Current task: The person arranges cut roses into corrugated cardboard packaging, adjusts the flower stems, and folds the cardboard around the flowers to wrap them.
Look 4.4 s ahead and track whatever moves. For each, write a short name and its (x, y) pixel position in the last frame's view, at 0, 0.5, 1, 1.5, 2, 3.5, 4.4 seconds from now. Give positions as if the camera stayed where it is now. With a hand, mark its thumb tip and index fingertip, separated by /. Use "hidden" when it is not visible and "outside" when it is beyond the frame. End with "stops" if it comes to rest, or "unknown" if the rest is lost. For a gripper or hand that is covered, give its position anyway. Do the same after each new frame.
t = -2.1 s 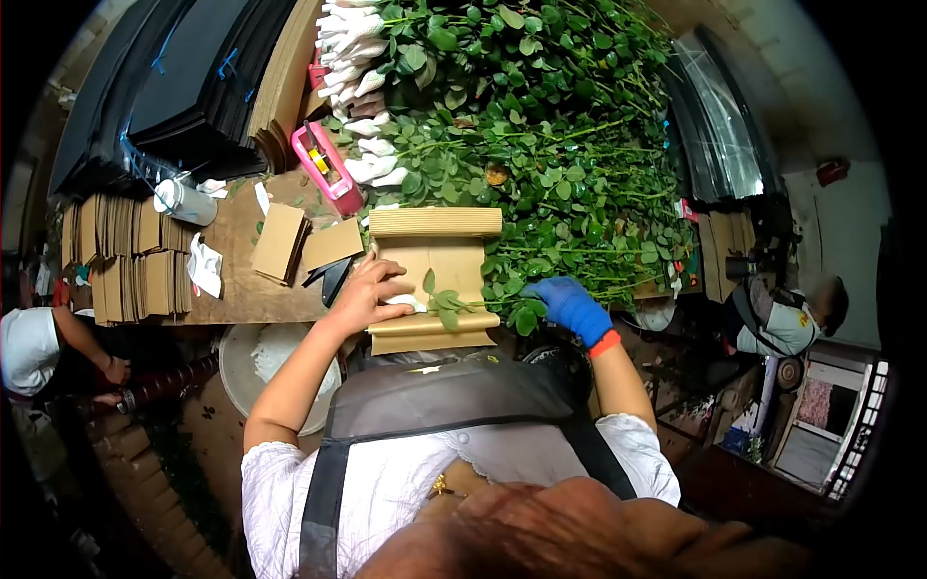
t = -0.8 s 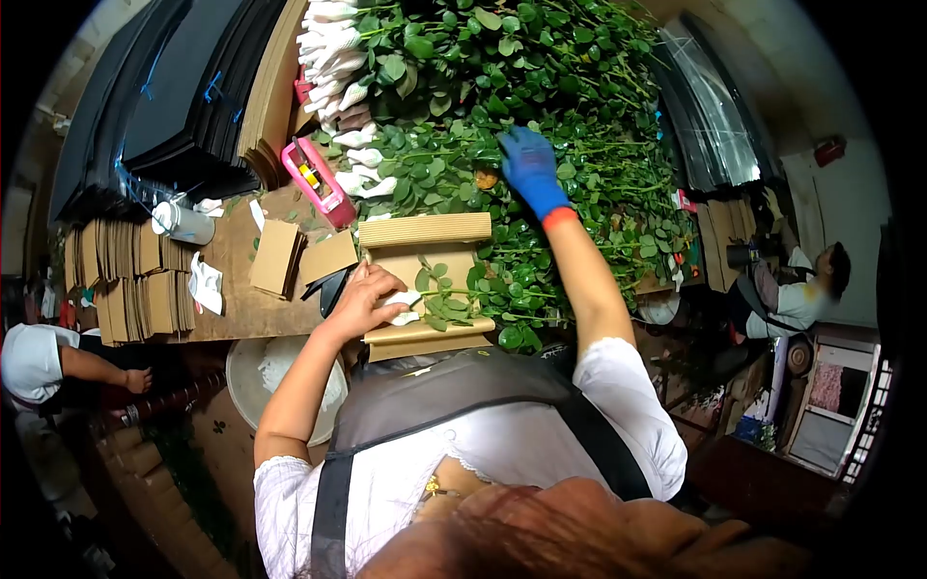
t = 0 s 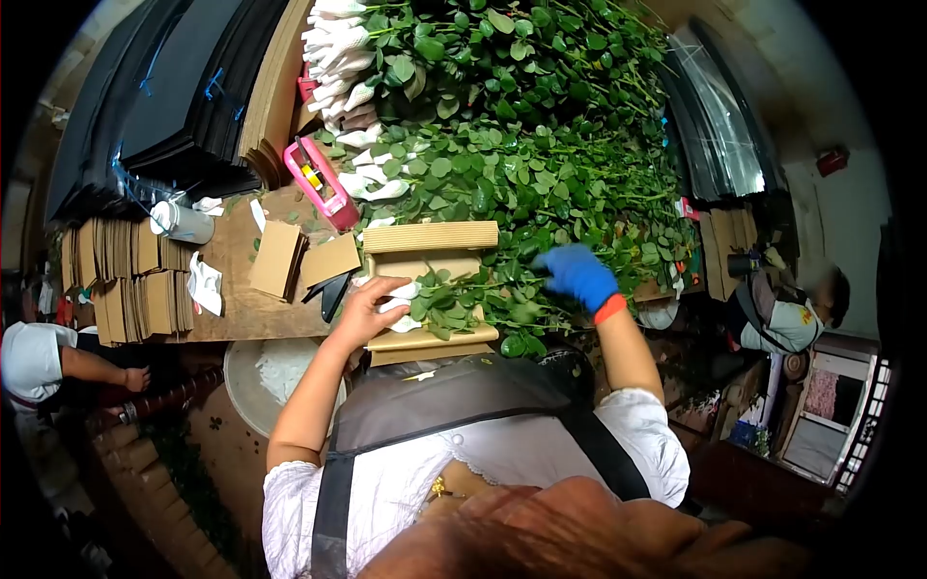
long-stemmed rose: (500, 285) (490, 284) (486, 279) (486, 279) (486, 279) (486, 279) (472, 276)
long-stemmed rose: hidden (478, 130) (497, 265) (495, 267) (485, 278) hidden hidden
long-stemmed rose: hidden hidden hidden (511, 125) (494, 160) (472, 255) (467, 260)
left hand: (406, 311)/(407, 282) (408, 292)/(408, 281) (410, 291)/(400, 261) (411, 288)/(399, 261) (411, 289)/(403, 262) (340, 285)/(337, 283) (384, 287)/(380, 287)
right hand: (545, 282)/(535, 267) (539, 136)/(532, 117) (561, 269)/(552, 261) (546, 130)/(554, 119) (524, 182)/(529, 169) (432, 267)/(441, 256) (426, 281)/(440, 254)

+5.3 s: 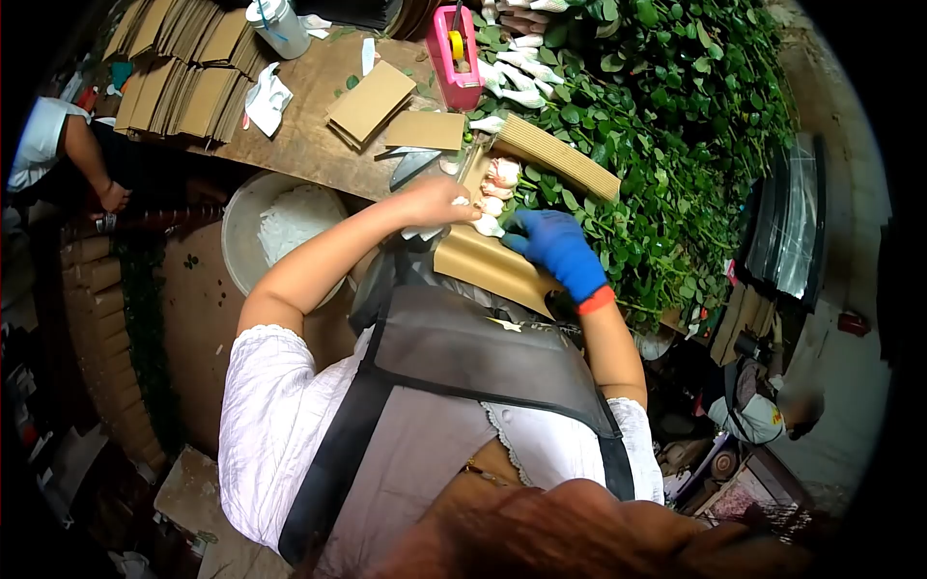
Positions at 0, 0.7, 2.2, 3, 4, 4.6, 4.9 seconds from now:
bunch of white bud sleeves: (458, 203) (267, 235) hidden hidden hidden hidden hidden
left hand: (480, 215)/(457, 209) (391, 225)/(381, 198) (497, 205)/(495, 178) (501, 191)/(490, 158) (501, 200)/(492, 164) (489, 201)/(501, 159) (459, 167)/(461, 156)
right hand: (504, 240)/(514, 229) (515, 234)/(512, 234) (509, 205)/(518, 200) (517, 188)/(521, 182) (564, 211)/(566, 195) (645, 296)/(618, 257) (529, 225)/(540, 208)

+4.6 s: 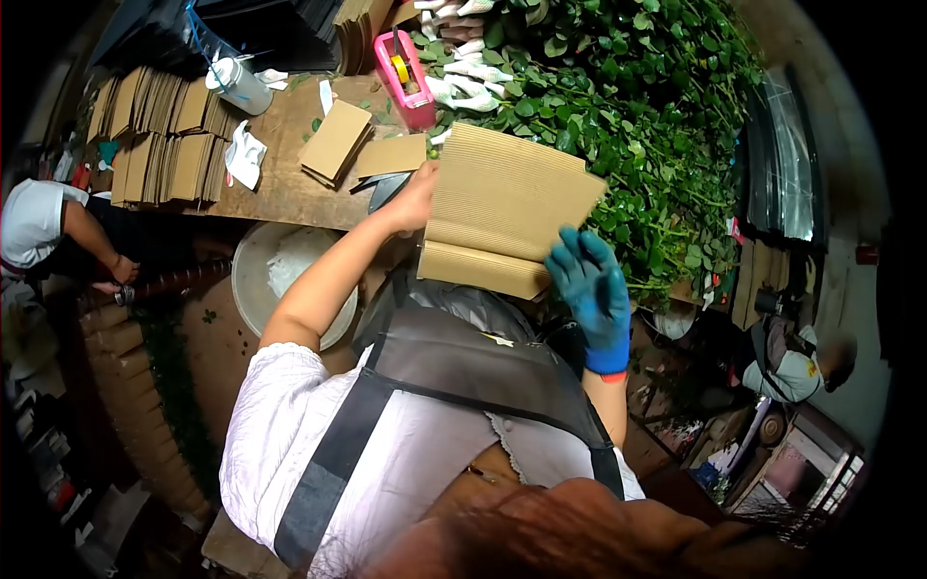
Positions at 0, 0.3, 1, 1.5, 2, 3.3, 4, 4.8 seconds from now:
small cardboard rectangle: (391, 155) (391, 155) (391, 155) (427, 177) (472, 207) (512, 177) stops
long-stemmed rose: hidden hidden hidden hidden hidden (558, 236) (560, 256) (557, 265)
long-stemmed rose: hidden hidden hidden hidden hidden hidden (597, 91) (569, 243)
left hand: (460, 211)/(464, 168) (424, 184)/(425, 173) (483, 228)/(500, 188) (493, 224)/(503, 201) (437, 196)/(451, 179) (469, 249)/(462, 159) (464, 247)/(470, 229) (467, 235)/(480, 208)
right hand: (619, 271)/(584, 237) (500, 226)/(509, 207) (424, 211)/(435, 197) (415, 168)/(415, 153) (488, 209)/(498, 225) (616, 245)/(614, 236) (616, 101)/(619, 91) (605, 117)/(604, 104)

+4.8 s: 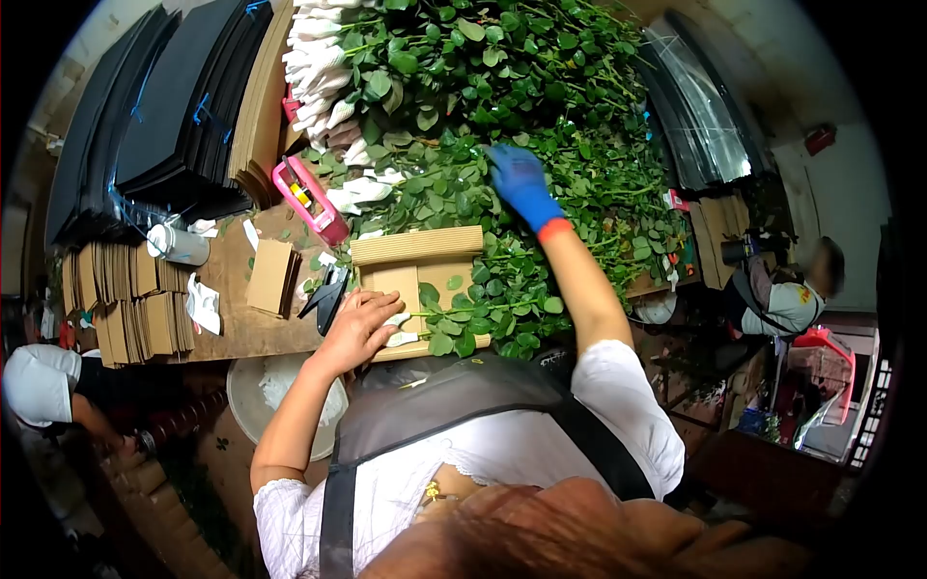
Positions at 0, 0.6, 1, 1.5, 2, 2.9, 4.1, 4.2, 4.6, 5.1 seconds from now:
long-stemmed rose: (485, 168) (569, 148) (489, 290) (479, 293) (483, 296) hidden (454, 287) stops
long-stemmed rose: hidden hidden hidden (494, 176) (475, 160) (490, 277) (458, 278) stops
long-stemmed rose: hidden hidden hidden hidden hidden (502, 199) (466, 261) stops
left hand: (395, 334)/(399, 306) (393, 326)/(401, 309) (398, 321)/(386, 282) (397, 323)/(394, 299) (399, 309)/(396, 297) (399, 308)/(396, 285) (398, 305)/(375, 267) (397, 302)/(373, 267) (378, 269)/(371, 285) (369, 284)/(362, 296)
right hand: (493, 166)/(489, 154) (604, 166)/(592, 149) (528, 291)/(518, 281) (520, 195)/(518, 180) (560, 191)/(553, 165) (545, 233)/(536, 212) (420, 305)/(421, 277) (421, 279)/(429, 262) stops

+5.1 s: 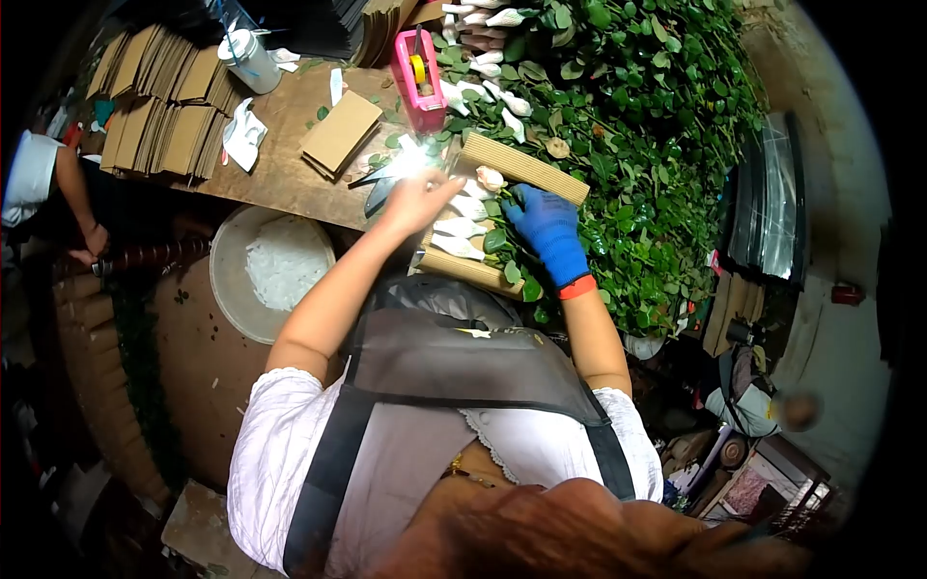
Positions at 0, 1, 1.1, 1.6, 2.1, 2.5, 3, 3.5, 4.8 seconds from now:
bunch of white bud sleeves: (433, 184) (411, 216) (427, 221) (381, 218) (424, 232) (253, 261) hidden hidden hidden
left hand: (459, 184)/(442, 192) (438, 224)/(415, 218) (449, 233)/(433, 228) (397, 221)/(383, 222) (445, 231)/(434, 235) (328, 273)/(318, 250) (456, 254)/(459, 186) (465, 237)/(459, 191) (474, 208)/(465, 188)
right hand: (505, 206)/(517, 196) (504, 230)/(516, 212) (494, 242)/(508, 234) (495, 248)/(506, 239) (478, 255)/(487, 246) (486, 252)/(487, 253) (484, 246)/(494, 234) (485, 239)/(499, 232) (496, 222)/(499, 208)

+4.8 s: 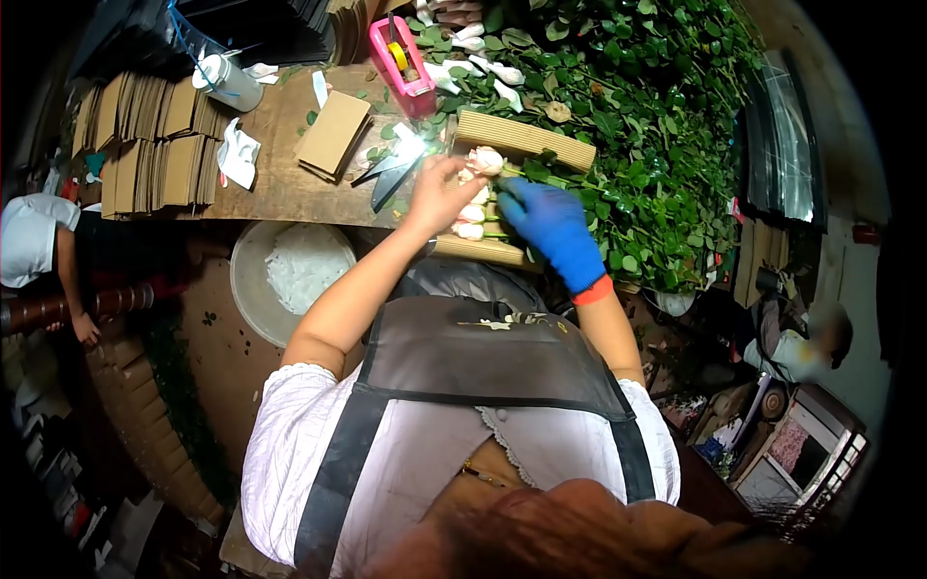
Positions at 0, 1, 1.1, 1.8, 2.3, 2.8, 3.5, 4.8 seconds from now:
small cardboard rectangle: (332, 132) (335, 125) (334, 126) (484, 196) (494, 198) (495, 177) hidden hidden
left hand: (481, 187)/(468, 168) (342, 153)/(311, 120) (340, 154)/(309, 118) (464, 210)/(472, 178) (476, 233)/(496, 162) (488, 179)/(492, 164) (478, 225)/(497, 199) (402, 205)/(402, 172)
right hand: (504, 198)/(506, 183) (526, 206)/(539, 169) (529, 206)/(540, 169) (514, 186)/(508, 190) (531, 289)/(544, 289) (518, 235)/(546, 181) (516, 173)/(527, 158) (517, 214)/(506, 181)

